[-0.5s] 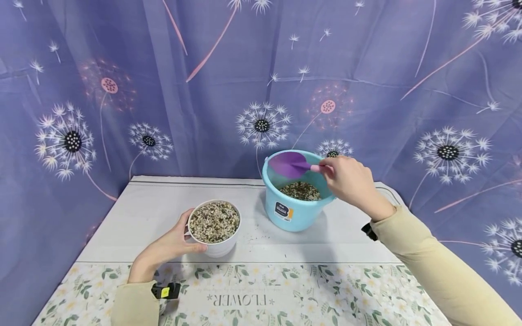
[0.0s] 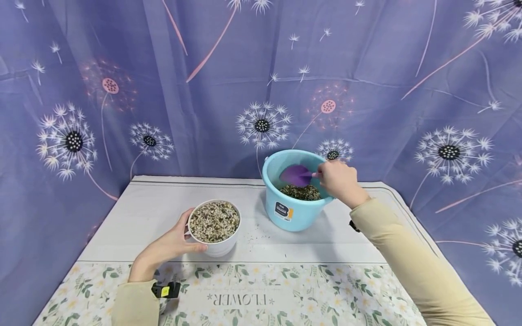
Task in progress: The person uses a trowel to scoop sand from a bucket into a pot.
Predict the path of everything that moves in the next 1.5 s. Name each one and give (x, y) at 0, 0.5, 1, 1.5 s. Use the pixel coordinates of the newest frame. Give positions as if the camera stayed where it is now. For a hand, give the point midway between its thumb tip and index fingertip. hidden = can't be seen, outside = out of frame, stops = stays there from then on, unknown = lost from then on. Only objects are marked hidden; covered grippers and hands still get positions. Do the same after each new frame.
purple trowel with pink handle: (302, 176) (297, 182) (295, 186) (297, 193)
right hand: (319, 178) (313, 181) (311, 185) (315, 179)

